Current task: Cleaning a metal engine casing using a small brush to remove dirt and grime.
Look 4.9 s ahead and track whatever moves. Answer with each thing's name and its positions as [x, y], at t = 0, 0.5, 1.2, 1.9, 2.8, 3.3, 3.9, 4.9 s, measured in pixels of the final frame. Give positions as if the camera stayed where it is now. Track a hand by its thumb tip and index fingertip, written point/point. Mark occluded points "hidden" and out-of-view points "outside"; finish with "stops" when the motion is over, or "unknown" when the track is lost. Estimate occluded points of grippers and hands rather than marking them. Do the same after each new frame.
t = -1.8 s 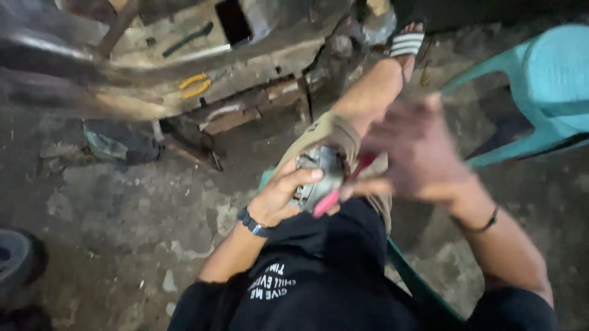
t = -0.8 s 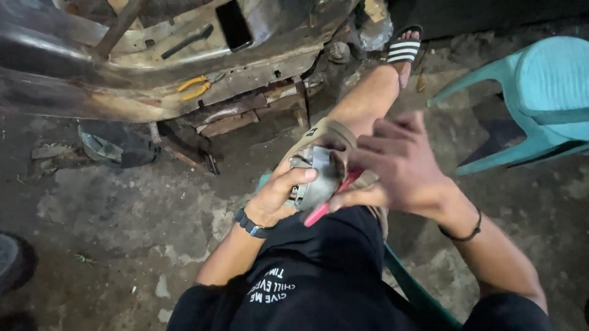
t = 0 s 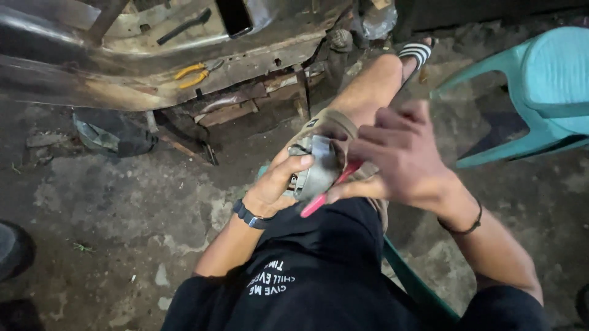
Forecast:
silver metal engine casing: [314, 168] [314, 173] [336, 107] [374, 111] [345, 181] [350, 189] stops
pink toothbrush: [338, 182] [344, 174] [366, 148] [401, 152] [387, 169] [388, 188] [389, 184] [375, 204]
left hand: [312, 157]/[335, 141] [303, 149]/[347, 145] [285, 111]/[320, 73] [258, 26]/[232, 15] [340, 156]/[356, 153] [353, 173]/[360, 160] [355, 172]/[365, 163] [362, 181]/[369, 173]
right hand: [334, 190]/[358, 152] [336, 176]/[372, 144] [341, 120]/[351, 92] [379, 118]/[387, 98] [408, 139]/[396, 167] [455, 133]/[458, 144] [411, 125]/[377, 154] [374, 178]/[409, 176]

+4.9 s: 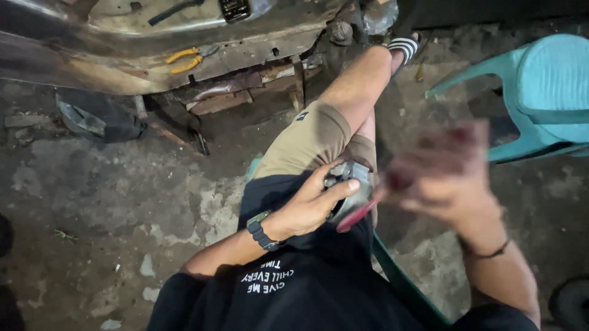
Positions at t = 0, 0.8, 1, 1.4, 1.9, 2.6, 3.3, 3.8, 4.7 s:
silver metal engine casing: [350, 188] [347, 188] [346, 187] [347, 191] [347, 189] [341, 187] [340, 184] [338, 181] [342, 185]
pink toothbrush: [371, 204] [362, 212] [365, 206] [377, 198] [362, 213] [387, 180] [363, 199] [360, 202] [373, 193]
left hand: [359, 179]/[367, 172] [356, 179]/[366, 165] [356, 177]/[364, 175] [355, 180]/[366, 170] [356, 180]/[366, 170] [349, 176]/[357, 166] [347, 169]/[360, 167] [345, 168]/[358, 163] [347, 173]/[361, 167]
right hand: [372, 178]/[407, 177] [359, 188]/[396, 180] [378, 158]/[407, 179] [388, 157]/[416, 177] [360, 187]/[394, 189] [393, 159]/[427, 168] [372, 166]/[399, 177] [367, 171]/[397, 177] [382, 169]/[408, 175]

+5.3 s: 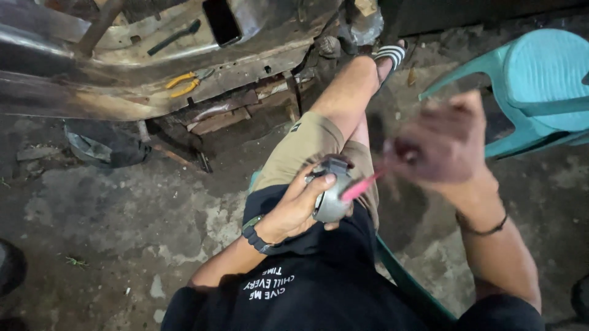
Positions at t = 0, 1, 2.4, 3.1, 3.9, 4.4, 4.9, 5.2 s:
silver metal engine casing: [330, 189] [328, 189] [329, 195] [328, 198] [329, 196] [335, 201] [334, 197] [331, 189]
pink toothbrush: [375, 177] [352, 204] [357, 207] [369, 192] [371, 186] [370, 188] [362, 202] [370, 180]
left hand: [335, 177]/[350, 170] [329, 172]/[346, 162] [327, 173]/[352, 186] [326, 175]/[351, 180] [328, 178]/[353, 177] [339, 185]/[361, 191] [340, 185]/[356, 179] [331, 175]/[353, 167]
right hand: [385, 143]/[399, 163] [357, 172]/[384, 179] [357, 174]/[384, 177] [381, 148]/[403, 166] [376, 157]/[402, 170] [366, 192]/[394, 173] [366, 171]/[400, 180] [373, 167]/[397, 161]

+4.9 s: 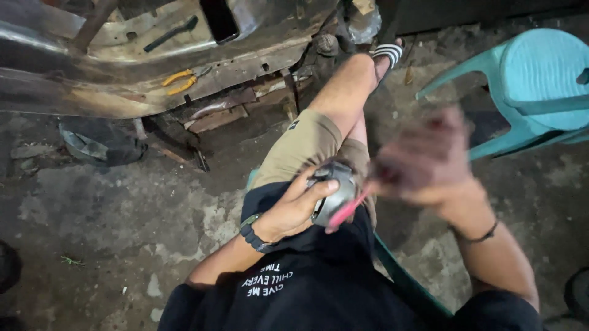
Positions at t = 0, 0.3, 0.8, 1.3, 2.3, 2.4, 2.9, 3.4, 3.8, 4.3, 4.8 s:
pink toothbrush: [361, 198] [369, 176] [352, 195] [349, 202] [367, 167] [351, 197] [354, 194] [362, 179] [348, 202] [350, 202] [357, 190]
left hand: [339, 181]/[355, 176] [330, 172]/[352, 163] [325, 166]/[349, 162] [335, 172]/[351, 162] [333, 169]/[348, 161] [334, 171]/[346, 160] [337, 177]/[352, 171] [328, 172]/[343, 159] [333, 177]/[346, 164] stops
right hand: [365, 167]/[399, 176] [373, 163]/[396, 157] [357, 174]/[382, 171] [355, 178]/[375, 167] [388, 128]/[408, 154] [368, 150]/[391, 168] [358, 154]/[385, 165] [374, 146]/[399, 162] [351, 167]/[379, 173] [353, 180]/[372, 170] [367, 152]/[390, 163]

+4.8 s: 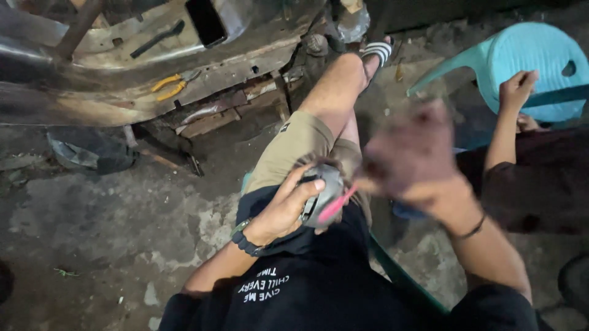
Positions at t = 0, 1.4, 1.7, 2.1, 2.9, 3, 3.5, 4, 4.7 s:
silver metal engine casing: [322, 194] [292, 197] [246, 189] [177, 201] [145, 205] [151, 209] [149, 209] [134, 210] [129, 211]
pink toothbrush: [349, 193] [307, 214] [259, 202] [195, 196] [200, 195] [199, 227] [207, 222] [197, 223] [195, 222]
left hand: [325, 180]/[339, 168] [288, 180]/[310, 167] [230, 175]/[260, 156] [135, 198]/[172, 157] [109, 200]/[145, 164] [115, 201]/[149, 163] [129, 205]/[143, 159] [118, 213]/[126, 162] [115, 216]/[119, 165]
right hand: [357, 155]/[381, 165] [299, 188]/[331, 176] [250, 158]/[278, 163] [204, 195]/[214, 190] [212, 206]/[209, 199] [210, 223]/[213, 218] [224, 220]/[219, 216] [213, 215]/[201, 216] [212, 215]/[207, 215]

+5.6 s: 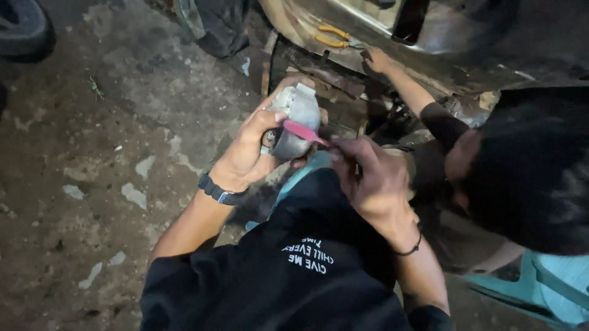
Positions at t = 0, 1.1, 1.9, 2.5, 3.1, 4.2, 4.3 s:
silver metal engine casing: [293, 122] [240, 119] [263, 123] [386, 151] [429, 166] [332, 123] [325, 123]
pink toothbrush: [322, 142] [282, 152] [314, 136] [393, 198] [443, 212] [361, 128] [354, 127]
left hand: [286, 117]/[312, 78] [228, 110]/[251, 72] [256, 119]/[275, 87] [385, 145]/[412, 124] [432, 161]/[452, 154] [327, 120]/[351, 94] [322, 116]/[341, 90]
right hand: [331, 163]/[328, 153] [294, 160]/[293, 148] [325, 159]/[322, 149] [418, 224]/[424, 211] [461, 238]/[460, 220] [380, 100]/[386, 113] [372, 95]/[387, 102]

